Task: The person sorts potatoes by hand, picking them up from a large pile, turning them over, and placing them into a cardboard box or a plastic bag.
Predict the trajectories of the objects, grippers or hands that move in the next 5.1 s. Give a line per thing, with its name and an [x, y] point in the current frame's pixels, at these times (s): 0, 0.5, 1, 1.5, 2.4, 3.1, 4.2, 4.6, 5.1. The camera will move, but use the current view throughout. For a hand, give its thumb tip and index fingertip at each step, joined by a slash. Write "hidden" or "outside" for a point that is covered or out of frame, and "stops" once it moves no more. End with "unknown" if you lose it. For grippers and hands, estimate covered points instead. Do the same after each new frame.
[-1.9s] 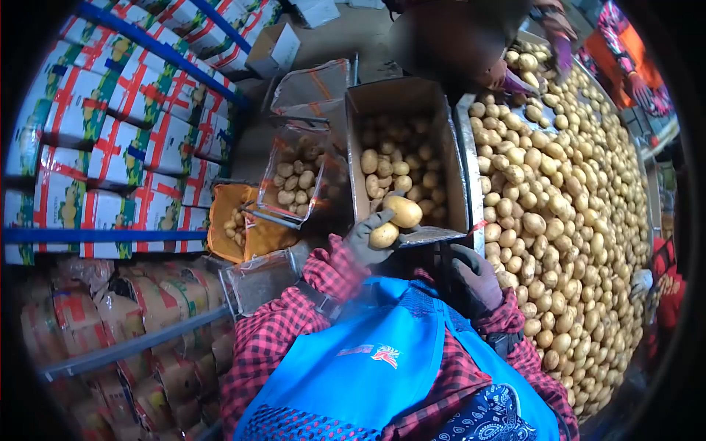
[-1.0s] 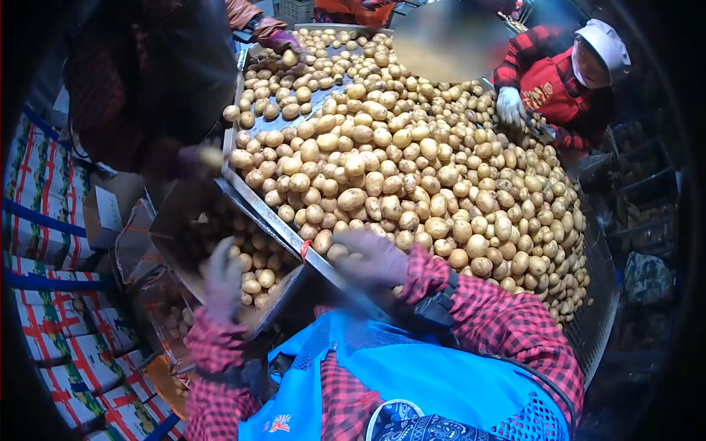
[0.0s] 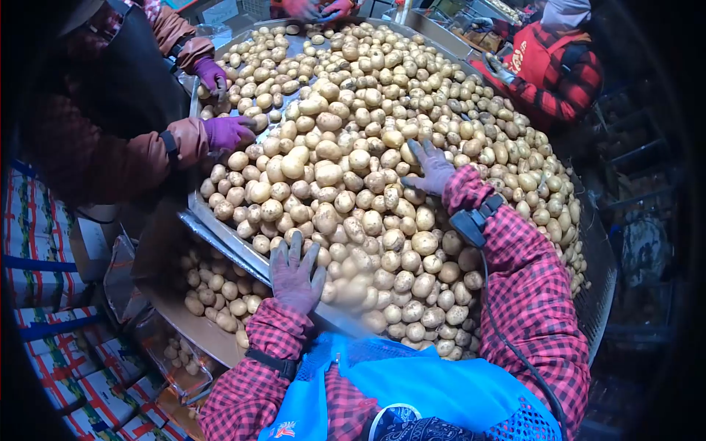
round yellow potato: hidden hidden hidden [322, 152] [246, 328] hidden hidden hidden hidden
left hand: [321, 272]/[317, 245] [323, 271]/[318, 245] [321, 270]/[317, 245] [322, 270]/[315, 245] [248, 338]/[238, 314] [179, 321]/[173, 306] [327, 267]/[327, 249] [295, 261]/[320, 243] [309, 269]/[317, 253]
right hand: [406, 181]/[412, 139] [317, 175]/[335, 142] [324, 136]/[324, 101] [312, 166]/[308, 140] [278, 342]/[250, 323] [384, 254]/[396, 214] [396, 147]/[392, 138] [368, 241]/[351, 221] [395, 211]/[374, 193]

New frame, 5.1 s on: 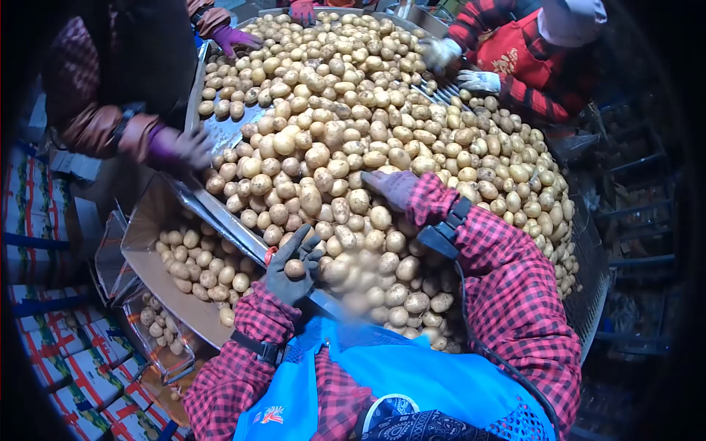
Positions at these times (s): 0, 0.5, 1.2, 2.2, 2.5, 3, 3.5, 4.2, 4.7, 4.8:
small potato: [295, 268] [297, 291] [180, 414] hidden hidden hidden hidden hidden hidden hidden
round yellow potato: hidden hidden hidden hidden hidden hidden [290, 138] [290, 267] [288, 265] [282, 269]
left hand: [293, 242]/[303, 227] [300, 266]/[320, 253] [161, 394]/[168, 391] [152, 307]/[166, 298] [128, 284]/[132, 269] [308, 255]/[304, 230] [307, 254]/[303, 229] [277, 248]/[295, 238] [270, 262]/[289, 247] [261, 259]/[290, 252]
right hand: [383, 192]/[363, 174] [333, 256]/[311, 223] [316, 272]/[302, 251] [334, 289]/[319, 268] [386, 257]/[382, 227] [347, 186]/[356, 160] [293, 144]/[293, 115] [316, 225]/[295, 192] [334, 171]/[325, 133] [341, 211]/[328, 176]

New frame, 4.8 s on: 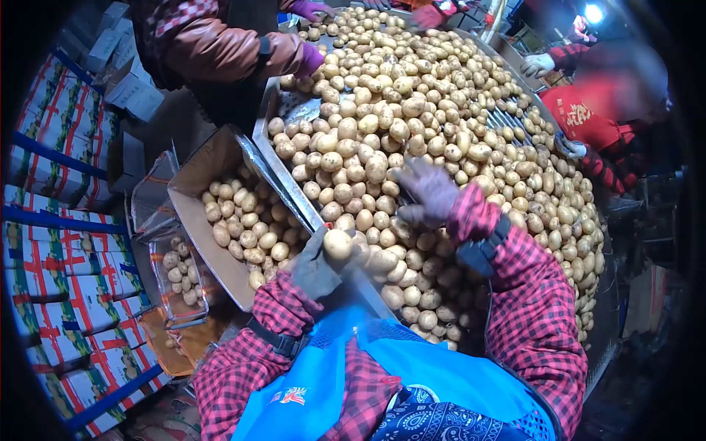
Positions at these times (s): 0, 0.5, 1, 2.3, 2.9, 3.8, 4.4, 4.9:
round yellow potato: [338, 245] [335, 259] [332, 266] [308, 265] [266, 264] [273, 246] hidden hidden
tan oval potato: hidden hidden hidden [314, 240] [266, 238] [279, 225] hidden hidden
left hand: [320, 229]/[349, 231] [323, 239]/[347, 242] [325, 238]/[340, 251] [308, 248]/[322, 228] [246, 231]/[272, 224] [252, 220]/[268, 215] [350, 230]/[355, 209] [366, 236]/[373, 212]
right hand: [404, 206]/[400, 170] [403, 158]/[399, 138] [367, 136]/[362, 117] [325, 214]/[311, 215] [305, 184]/[292, 170] [423, 179]/[406, 175] [513, 268]/[543, 246] [466, 198]/[473, 172]

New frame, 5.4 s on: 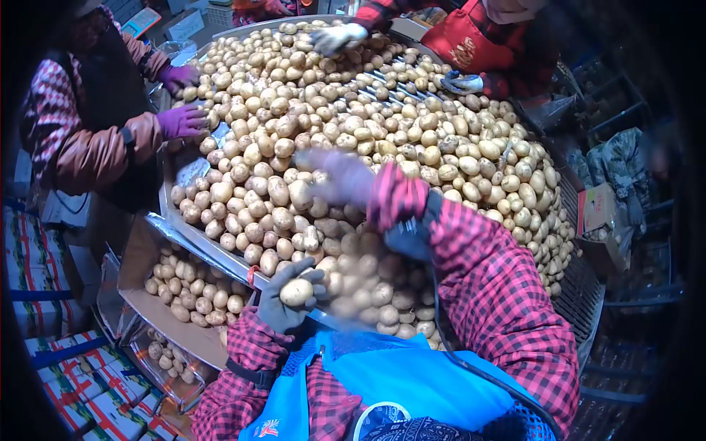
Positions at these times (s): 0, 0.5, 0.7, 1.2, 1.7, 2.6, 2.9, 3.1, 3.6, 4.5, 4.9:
pale oval potato: [296, 292] [275, 311] [276, 314] [263, 326] [269, 321] [267, 327] [264, 330] [266, 327] [266, 319] stops
oblong yellow potato: hidden hidden hidden hidden [343, 130] [253, 245] [209, 289] outside hidden hidden hidden
left hand: [283, 267]/[306, 258] [264, 289]/[277, 277] [268, 301]/[278, 282] [254, 306]/[264, 293] [256, 303]/[272, 288] [254, 315]/[267, 299] [252, 318]/[263, 302] [250, 318]/[261, 302] [255, 306]/[269, 287] stops
right hand: [311, 191]/[301, 156] [350, 140]/[358, 126] [359, 129]/[360, 116] [351, 137]/[348, 121] [343, 137]/[333, 115] [253, 239]/[241, 230] [208, 294]/[196, 279] [167, 384]/[130, 343] [317, 248]/[310, 230] [314, 216]/[297, 191] [321, 282]/[303, 274]

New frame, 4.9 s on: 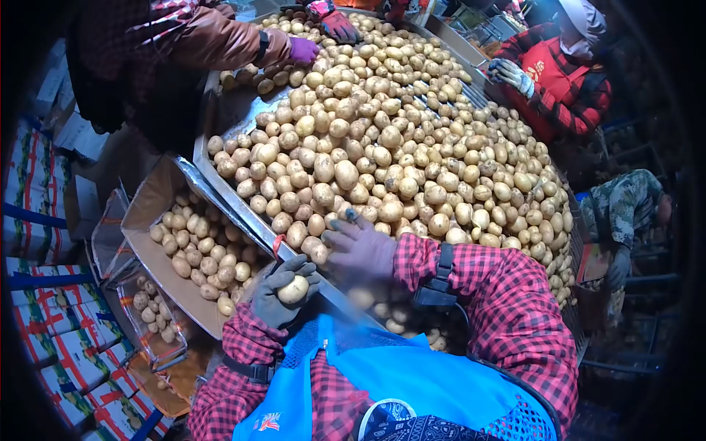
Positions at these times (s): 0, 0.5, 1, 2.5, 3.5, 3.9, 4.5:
left hand: [287, 275]/[301, 259] [283, 278]/[297, 260] [288, 276]/[303, 258] [206, 279]/[216, 268] [241, 263]/[259, 253] [270, 267]/[279, 250] [339, 243]/[340, 238]
right hand: [348, 266]/[334, 253] [387, 183]/[381, 148] [394, 143]/[401, 117] [396, 251]/[394, 216] [351, 246]/[349, 238] [347, 251]/[347, 236] [398, 246]/[391, 216]

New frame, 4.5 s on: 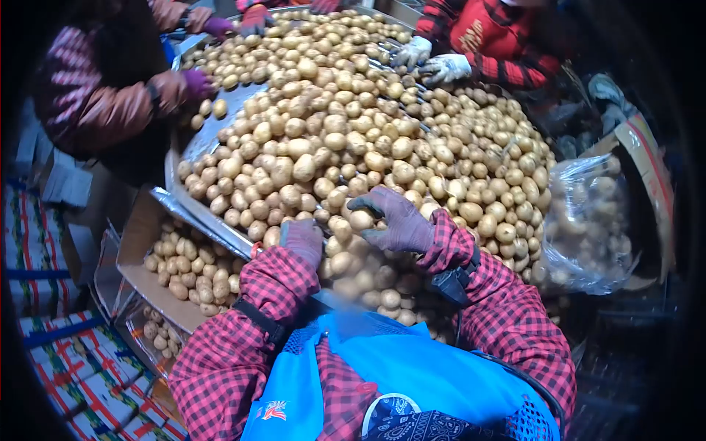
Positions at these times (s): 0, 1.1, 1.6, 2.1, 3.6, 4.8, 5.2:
round yellow potato: [362, 219] [295, 252] [208, 308] hidden hidden hidden hidden
clear plastic bag of potatoes: [586, 226] [586, 226] [586, 226] [586, 226] [582, 295] [587, 269] [587, 269]
left hand: [314, 240]/[315, 235] [282, 249]/[303, 239] [190, 302]/[207, 294] [166, 388]/[154, 378] [298, 229]/[294, 219] stops
right hand: [364, 235]/[352, 206] [338, 250]/[331, 218] [313, 255]/[299, 237] [308, 277]/[298, 252] [564, 319]/[565, 316] [648, 316]/[649, 308] [542, 327]/[539, 323]

